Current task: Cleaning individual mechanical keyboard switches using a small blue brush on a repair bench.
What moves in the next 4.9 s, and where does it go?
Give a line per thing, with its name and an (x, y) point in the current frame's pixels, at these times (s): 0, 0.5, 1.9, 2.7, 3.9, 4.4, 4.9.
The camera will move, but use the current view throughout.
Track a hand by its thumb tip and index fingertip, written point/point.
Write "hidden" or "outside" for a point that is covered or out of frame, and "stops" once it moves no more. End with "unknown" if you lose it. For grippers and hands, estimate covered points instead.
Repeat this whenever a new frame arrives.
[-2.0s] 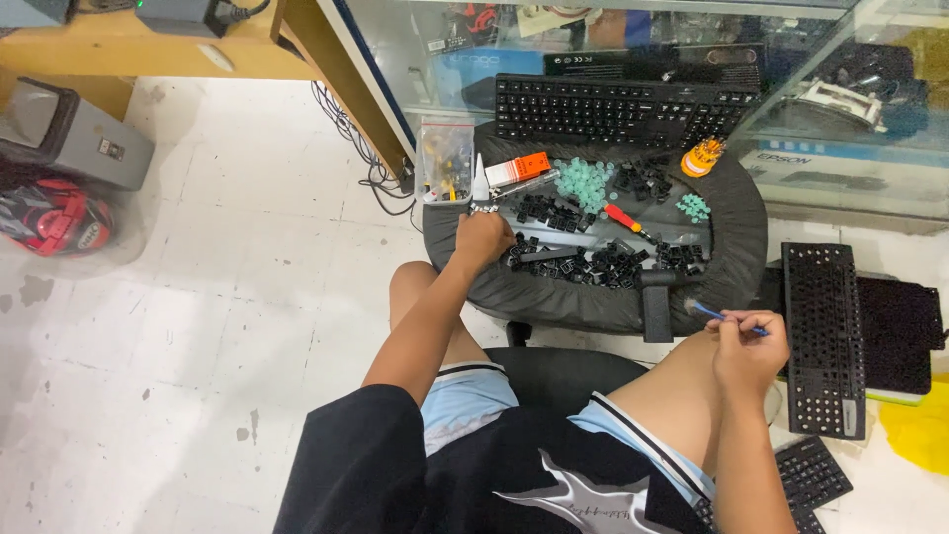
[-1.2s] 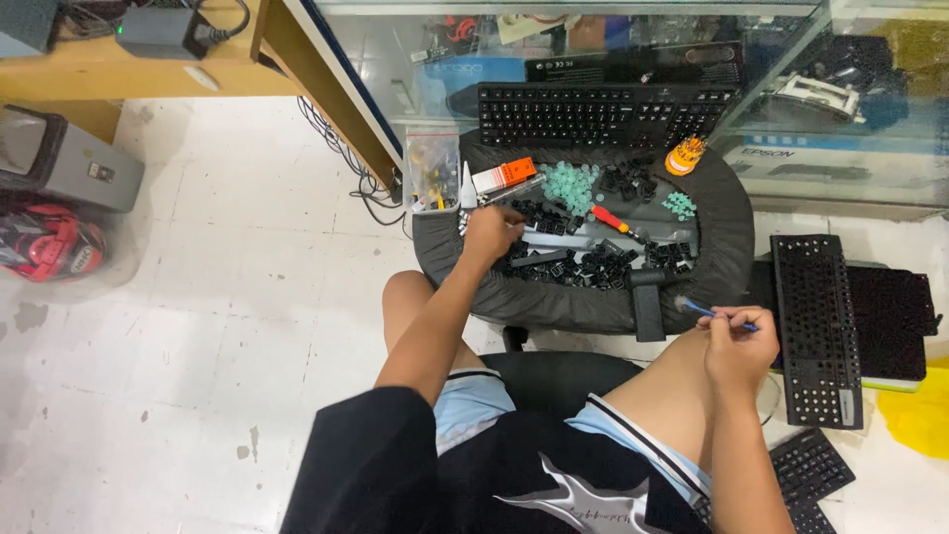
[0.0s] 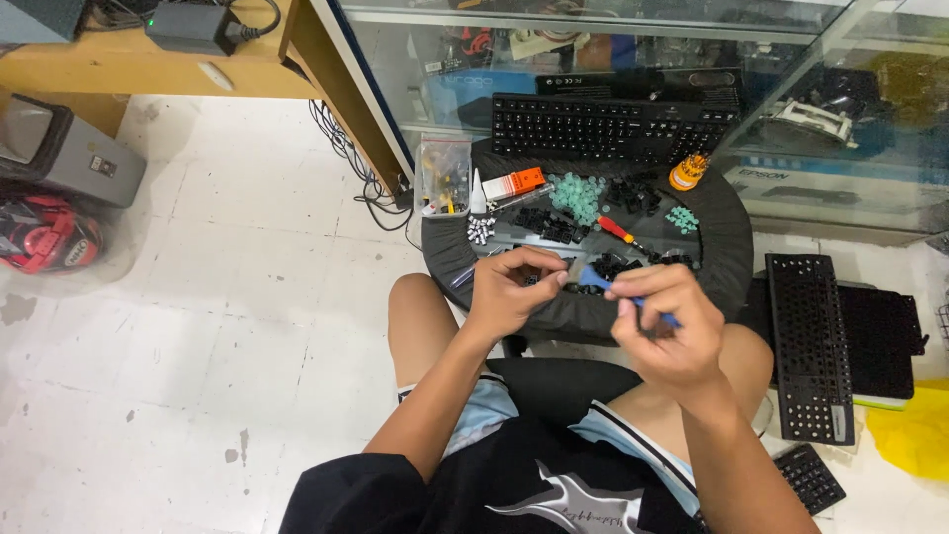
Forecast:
small blue brush: (620, 291) (605, 304) (595, 272) (588, 266) (591, 275) (601, 281) (593, 293)
black keycap: (566, 270) (557, 270) (530, 281) (522, 273) (533, 253) (535, 264) (535, 268)
left hand: (568, 273)/(563, 262) (559, 273)/(553, 261) (534, 284)/(502, 264) (525, 277)/(487, 258) (538, 255)/(496, 257) (539, 264)/(494, 257) (542, 273)/(495, 254)
right hand: (623, 290)/(644, 336) (609, 303)/(631, 346) (601, 268)/(635, 292) (594, 263)/(628, 275) (593, 273)/(612, 325) (603, 275)/(645, 319) (585, 289)/(634, 319)

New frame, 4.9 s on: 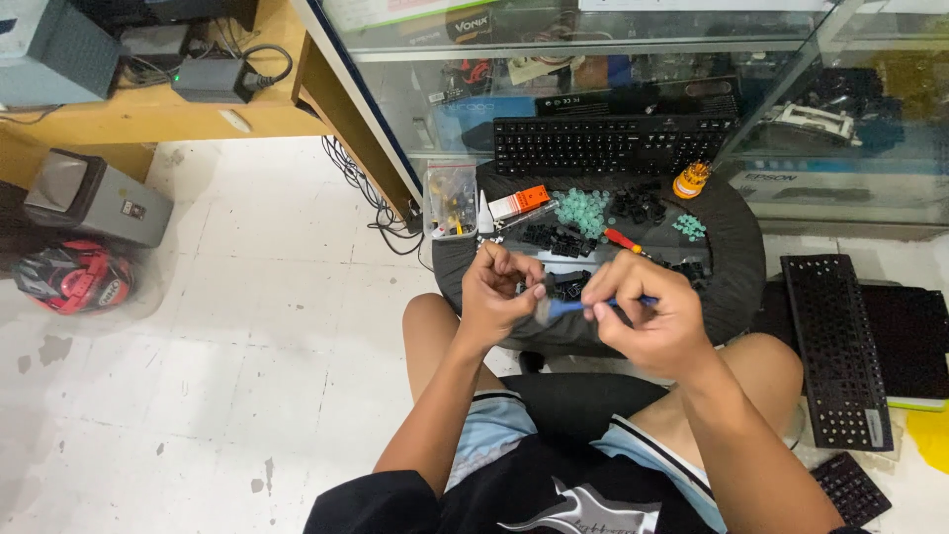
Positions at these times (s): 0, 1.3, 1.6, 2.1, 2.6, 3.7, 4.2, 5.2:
small blue brush: (596, 304) (600, 286) (598, 289) (605, 268) (604, 273) (572, 296) (580, 300) (755, 323)
black keycap: (541, 283) (541, 286) (538, 289) (540, 287) (532, 282) (522, 261) (523, 270) (508, 275)
left hand: (549, 287)/(502, 272) (546, 287)/(500, 271) (546, 290)/(499, 274) (545, 292)/(497, 273) (537, 283)/(489, 270) (518, 259)/(480, 266) (518, 270)/(514, 290) (507, 282)/(498, 261)
right hand: (588, 300)/(638, 327) (603, 279)/(644, 308) (596, 285)/(642, 312) (614, 266)/(651, 295) (609, 268)/(649, 282) (577, 297)/(599, 339) (584, 300)/(616, 351) (766, 322)/(779, 339)

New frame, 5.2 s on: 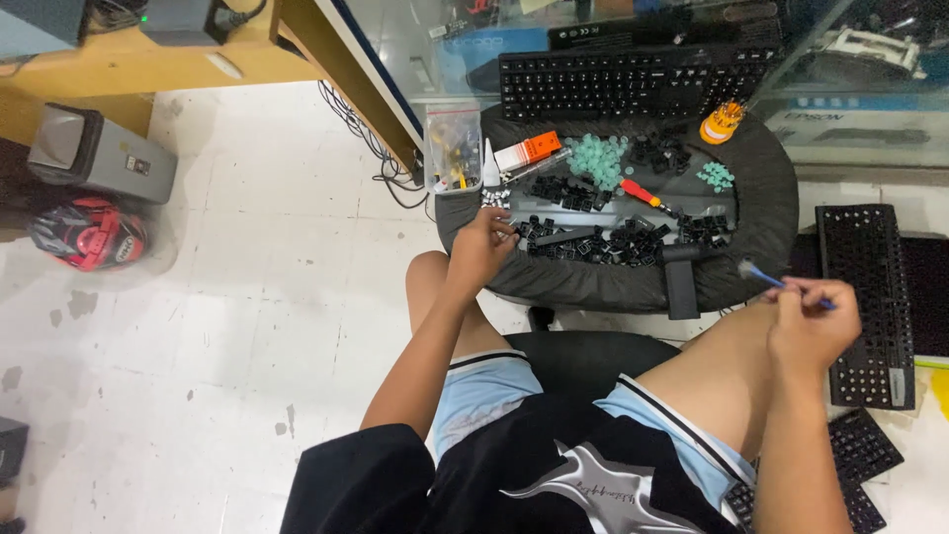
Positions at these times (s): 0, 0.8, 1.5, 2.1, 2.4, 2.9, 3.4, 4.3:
small blue brush: (783, 285) (782, 288) (783, 288) (649, 244) (611, 271) (604, 274) (623, 259) (620, 252)
black keycap: hidden hidden (543, 191) (566, 237) (567, 242) (560, 245) (559, 246) (550, 232)
left hand: (515, 239)/(506, 217) (519, 219)/(522, 215) (541, 195)/(537, 188) (564, 244)/(560, 230) (569, 247)/(565, 237) (563, 250)/(559, 238) (563, 253)/(558, 241) (552, 238)/(544, 228)
right hand: (795, 284)/(809, 302) (793, 291)/(802, 305) (794, 286)/(799, 305) (653, 244)/(679, 276) (609, 270)/(644, 303) (607, 274)/(644, 308) (624, 255)/(659, 303) (631, 244)/(659, 290)

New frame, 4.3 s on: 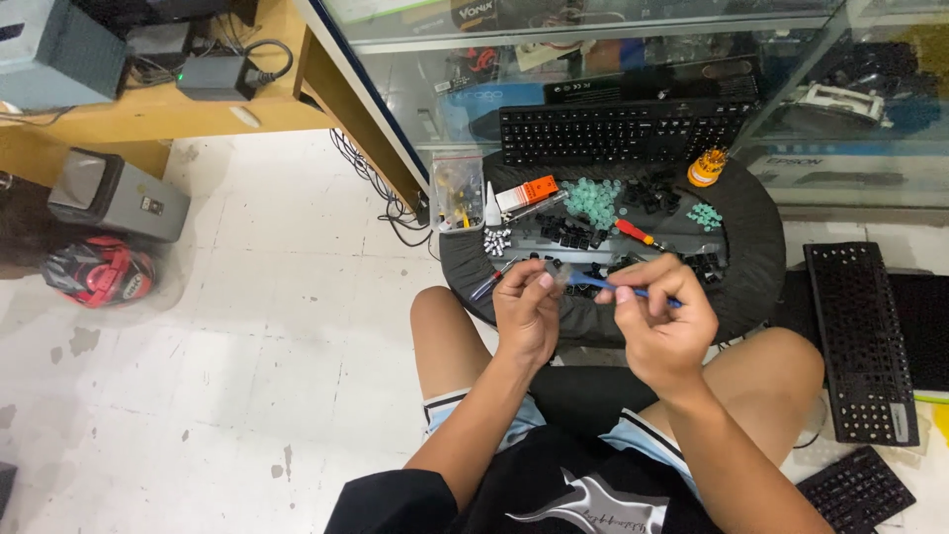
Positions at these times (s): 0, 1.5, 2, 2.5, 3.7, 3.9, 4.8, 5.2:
small blue brush: (615, 288) (609, 318) (620, 282) (630, 282) (623, 271) (627, 266) (749, 318) (759, 323)
black keycap: (550, 270) (556, 286) (555, 285) (555, 285) (553, 291) (553, 289) (521, 285) (528, 278)
left hand: (552, 276)/(544, 266) (562, 288)/(554, 282) (561, 286)/(555, 281) (561, 286)/(553, 282) (562, 293)/(551, 287) (563, 293)/(552, 287) (516, 294)/(520, 280) (520, 281)/(524, 273)
right hand: (625, 280)/(654, 323) (611, 314)/(652, 356) (621, 281)/(658, 331) (631, 281)/(668, 340) (626, 271)/(667, 299) (637, 263)/(679, 291) (759, 316)/(775, 341) (766, 323)/(778, 346)

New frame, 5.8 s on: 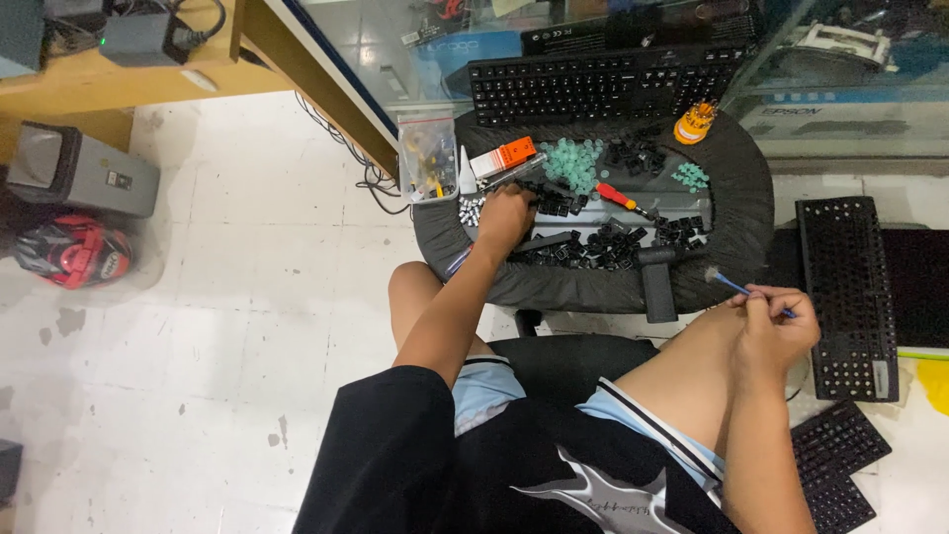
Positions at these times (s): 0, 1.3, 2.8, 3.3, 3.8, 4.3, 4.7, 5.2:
small blue brush: (749, 294) (605, 290) (565, 311) (559, 315) (576, 279) (594, 246) (571, 265) (565, 269)
black keycap: hidden (549, 271) (518, 279) (519, 276) (516, 280) (512, 276) (508, 271) (505, 242)
left hand: (532, 209)/(533, 195) (551, 277)/(543, 261) (522, 281)/(514, 274) (523, 277)/(515, 273) (523, 281)/(513, 277) (517, 279)/(505, 274) (513, 274)/(502, 267) (505, 246)/(495, 240)
right hand: (757, 293)/(767, 318) (613, 287)/(644, 335) (570, 309)/(611, 354) (560, 313)/(614, 351) (580, 271)/(625, 311) (602, 242)/(643, 268) (575, 260)/(615, 275) (576, 261)/(600, 315)

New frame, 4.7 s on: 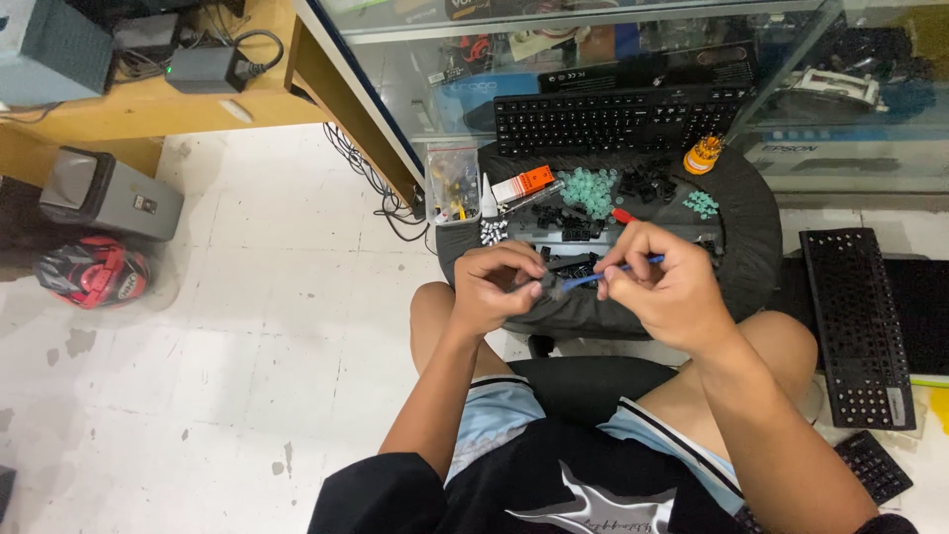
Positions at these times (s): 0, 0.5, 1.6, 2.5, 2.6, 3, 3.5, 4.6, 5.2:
small blue brush: (605, 274) (606, 272) (588, 290) (585, 290) (575, 275) (587, 267) (582, 270) (563, 275) (558, 298)
black keycap: (544, 280) (539, 255) (545, 252) (514, 253) (521, 255) (519, 256) (519, 252) (523, 246) (523, 245)
left hand: (549, 283)/(539, 277) (540, 259)/(530, 253) (545, 260)/(536, 247) (514, 253)/(516, 260) (522, 259)/(520, 269) (521, 261)/(515, 272) (515, 255)/(520, 266) (518, 247)/(533, 264) (520, 249)/(531, 261)
right hand: (608, 270)/(648, 283) (617, 264)/(640, 315) (585, 292)/(611, 330) (583, 286)/(612, 336) (580, 272)/(614, 324) (592, 259)/(622, 314) (584, 263)/(615, 315) (569, 279)/(601, 329) (559, 296)/(603, 346)

